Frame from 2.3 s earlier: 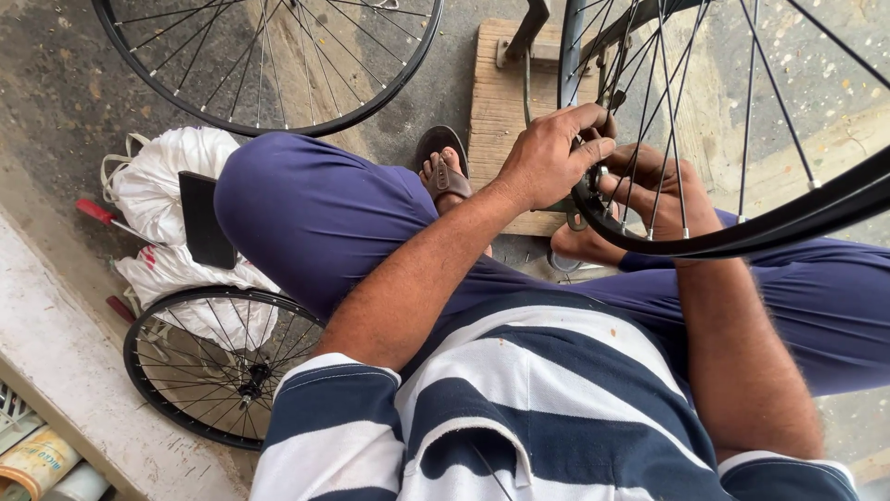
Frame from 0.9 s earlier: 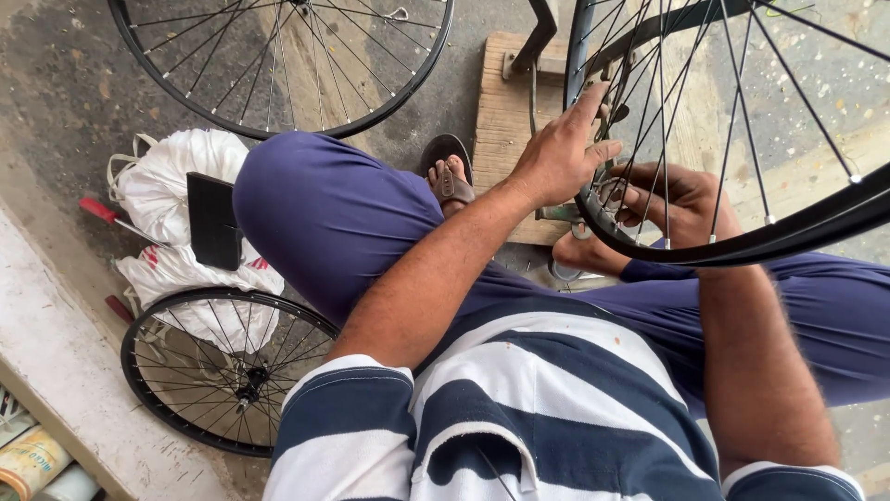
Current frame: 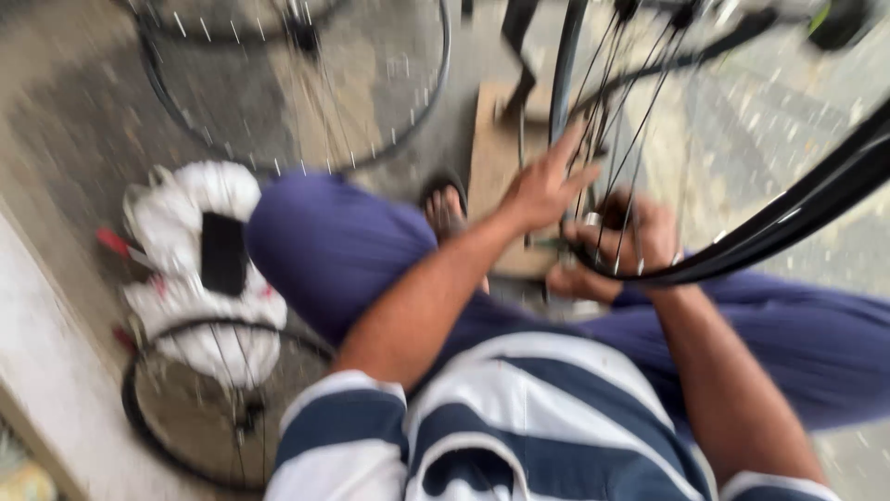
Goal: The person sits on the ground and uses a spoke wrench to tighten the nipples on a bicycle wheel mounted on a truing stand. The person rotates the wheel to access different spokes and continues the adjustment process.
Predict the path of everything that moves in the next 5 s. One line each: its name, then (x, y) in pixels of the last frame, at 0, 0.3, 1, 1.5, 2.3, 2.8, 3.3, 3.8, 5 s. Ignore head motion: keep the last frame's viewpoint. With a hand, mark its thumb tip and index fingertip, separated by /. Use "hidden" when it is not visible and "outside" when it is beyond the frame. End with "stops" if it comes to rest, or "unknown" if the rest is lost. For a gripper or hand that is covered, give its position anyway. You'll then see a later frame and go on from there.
black spoked bicycle wheel: (709, 97) (695, 27) (707, 63) (690, 128) (685, 147) (685, 146) (715, 137) (694, 69) (681, 133)
round silver spoke wrench: (591, 223) (596, 224) (626, 247) (594, 219) (582, 210) (593, 222) (595, 200) (574, 221) (577, 210)
left hand: (596, 174)/(577, 124) (585, 177)/(565, 135) (612, 183)/(595, 163) (598, 166)/(576, 128) (604, 167)/(584, 134) (621, 177)/(600, 157) (615, 168)/(594, 141) (580, 175)/(579, 162) (583, 188)/(593, 183)
right hand: (565, 280)/(585, 240) (566, 229)/(604, 241) (647, 245)/(620, 221) (596, 221)/(586, 206) (585, 210)/(578, 198) (615, 206)/(589, 184) (579, 247)/(585, 209) (577, 221)/(576, 200) (591, 224)/(581, 199)

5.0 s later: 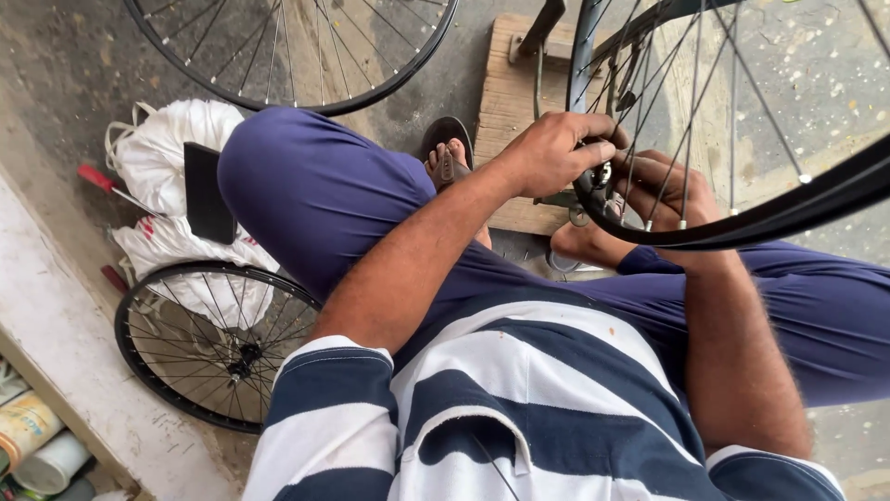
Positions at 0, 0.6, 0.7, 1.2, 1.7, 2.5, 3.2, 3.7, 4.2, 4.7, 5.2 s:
black spoked bicycle wheel: (730, 90) (725, 89) (724, 90) (722, 98) (719, 99) (723, 101) (730, 98) (740, 92) (749, 73) (715, 104) (712, 109)
round silver spoke wrench: (601, 174) (604, 167) (603, 167) (609, 167) (604, 162) (639, 158) (609, 174) (628, 163) (646, 152) (678, 152) (682, 153)
left hand: (609, 149)/(620, 145) (617, 144)/(622, 138) (615, 141)/(620, 136) (619, 141)/(626, 132) (611, 183)/(615, 158) (638, 136)/(609, 65) (635, 141)/(608, 80) (635, 143)/(608, 77) (642, 124)/(625, 82) (579, 232)/(594, 199) (582, 228)/(595, 203)
right hand: (615, 191)/(606, 162) (613, 175)/(617, 150) (611, 182)/(612, 149) (609, 181)/(613, 154) (625, 177)/(632, 164) (641, 154)/(649, 141) (620, 170)/(609, 158) (593, 190)/(608, 157) (644, 165)/(649, 138) (678, 161)/(680, 130) (692, 169)/(686, 129)

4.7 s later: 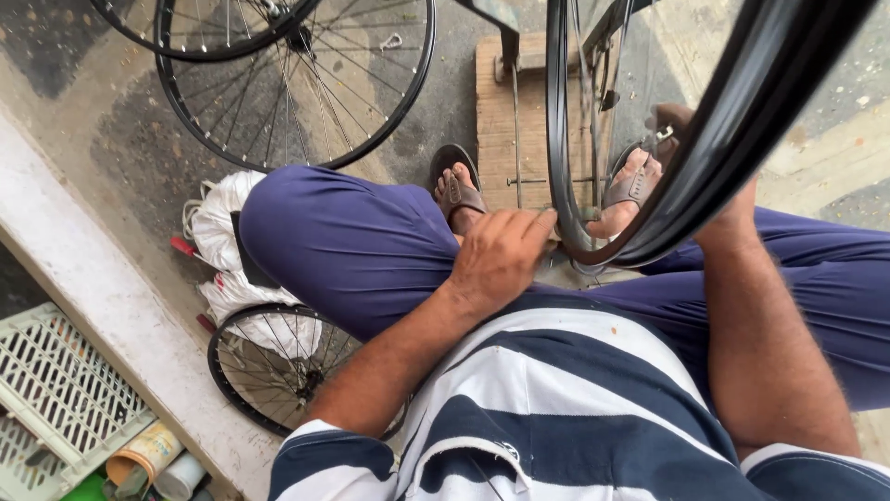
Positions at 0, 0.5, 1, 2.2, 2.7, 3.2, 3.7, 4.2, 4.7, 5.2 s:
black spoked bicycle wheel: (674, 90) (670, 97) (675, 99) (676, 86) (686, 79) (669, 78) (698, 60) (683, 62) (707, 52) (708, 60)
round silver spoke wrench: (665, 136) (665, 139) (618, 177) (600, 166) (610, 164) (598, 171) (614, 148) (622, 201) (631, 179) (613, 176)
left hand: (557, 242)/(564, 208) (559, 238)/(563, 213) (565, 237)/(565, 214) (600, 110)/(592, 107) (627, 124)/(625, 109) (598, 176)/(625, 141) (602, 127)/(595, 119) (596, 202)/(661, 164) (648, 210)/(628, 175) (633, 159)/(617, 149)
right hand: (665, 145)/(664, 112) (676, 155)/(666, 112) (616, 167)/(618, 159) (615, 164)/(604, 139) (599, 168)/(608, 154) (616, 201)/(630, 181) (628, 172)/(636, 162) (660, 229)/(672, 218) (655, 205)/(660, 184) (619, 188)/(636, 164)

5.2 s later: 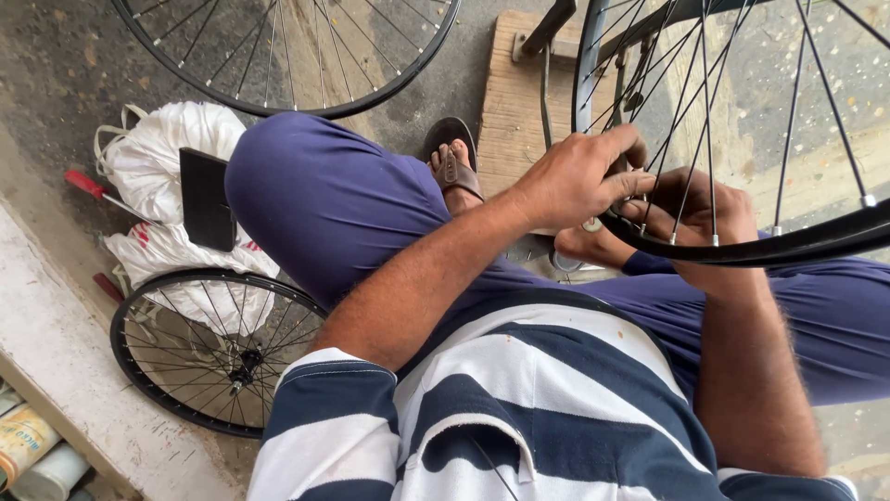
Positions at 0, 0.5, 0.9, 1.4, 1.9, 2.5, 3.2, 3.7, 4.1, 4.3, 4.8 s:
black spoked bicycle wheel: (734, 104) (721, 112) (720, 117) (720, 117) (731, 112) (726, 116) outside outside outside outside outside
round silver spoke wrench: (624, 195) (680, 167) (623, 186) (606, 185) (633, 216) (620, 207) (589, 215) (587, 207) (641, 167) (596, 193) (606, 190)
left hand: (651, 181)/(631, 170) (643, 123)/(617, 74) (644, 131)/(625, 78) (641, 129)/(623, 76) (654, 131)/(634, 121) (652, 137)/(629, 129) (619, 139)/(591, 118) (621, 137)/(601, 129) (601, 150)/(599, 135) (604, 156)/(602, 145) (623, 169)/(607, 158)
right hand: (630, 207)/(646, 187) (682, 174)/(690, 159) (624, 183)/(625, 164) (601, 197)/(611, 176) (669, 212)/(621, 169) (606, 224)/(626, 192) (586, 211)/(581, 189) (590, 223)/(581, 193) (638, 183)/(625, 160) (604, 196)/(594, 169) (609, 196)/(600, 177)

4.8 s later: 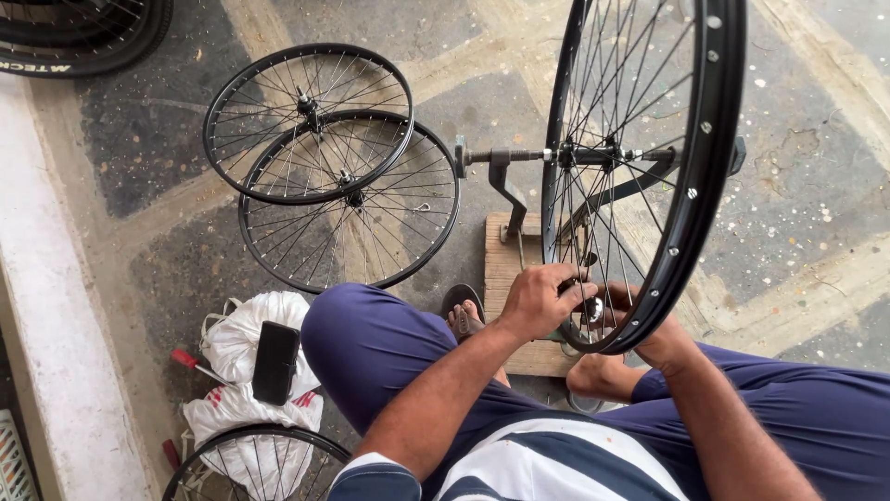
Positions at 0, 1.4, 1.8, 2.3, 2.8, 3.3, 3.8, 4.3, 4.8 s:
black spoked bicycle wheel: (633, 156) (641, 154) (641, 152) (646, 155) (654, 150) (653, 215) (640, 232) stops
round silver spoke wrench: (592, 308) (582, 316) (583, 324) (591, 317) (580, 315) (599, 298) (584, 296) (597, 297) (588, 295)
left hand: (593, 288)/(583, 282) (587, 288)/(582, 285) (591, 307)/(591, 299) (597, 322)/(573, 308) (573, 278)/(574, 263) (593, 281)/(588, 265) (597, 272)/(596, 267) (599, 310)/(593, 291) (586, 247)/(571, 224)
right hand: (595, 312)/(587, 298) (592, 314)/(592, 304) (595, 321)/(594, 311) (603, 301)/(601, 297) (590, 309)/(583, 304) (600, 294)/(601, 288) (588, 295)/(590, 285) (606, 290)/(610, 283) (595, 301)/(582, 282)

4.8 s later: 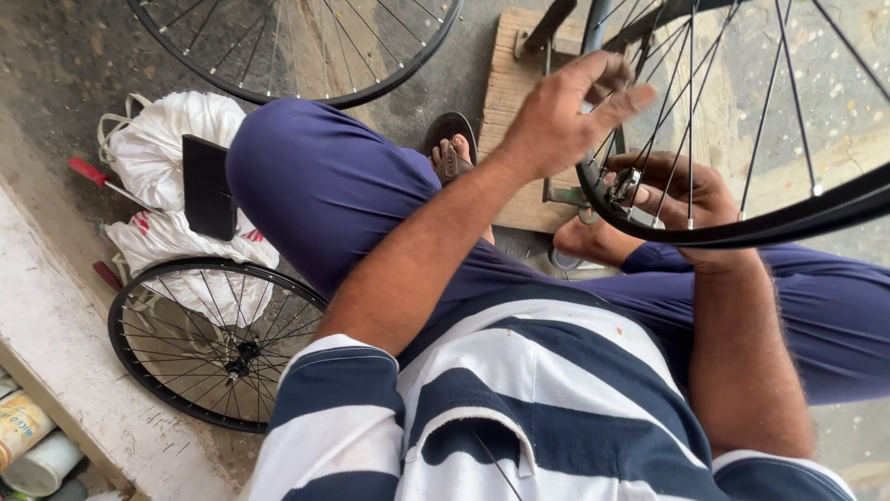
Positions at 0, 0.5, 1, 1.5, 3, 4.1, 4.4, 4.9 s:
black spoked bicycle wheel: (734, 97) (732, 95) (723, 97) (729, 100) (725, 113) (735, 109) (735, 104) (731, 111)
round silver spoke wrench: (627, 184) (619, 173) (616, 178) hidden (653, 162) (613, 175) (609, 169) (647, 207)
left hand: (647, 115)/(623, 75) (666, 137)/(626, 61) (668, 135)/(629, 58) (668, 139)/(635, 59) (654, 133)/(624, 51) (650, 131)/(625, 47) (648, 123)/(622, 41) (668, 132)/(638, 85)
right hand: (637, 193)/(622, 164) (630, 170)/(628, 149) (619, 159)/(618, 151) (623, 129)/(605, 126) (660, 156)/(654, 140) (592, 181)/(625, 151) (576, 221)/(596, 186) (679, 205)/(639, 175)

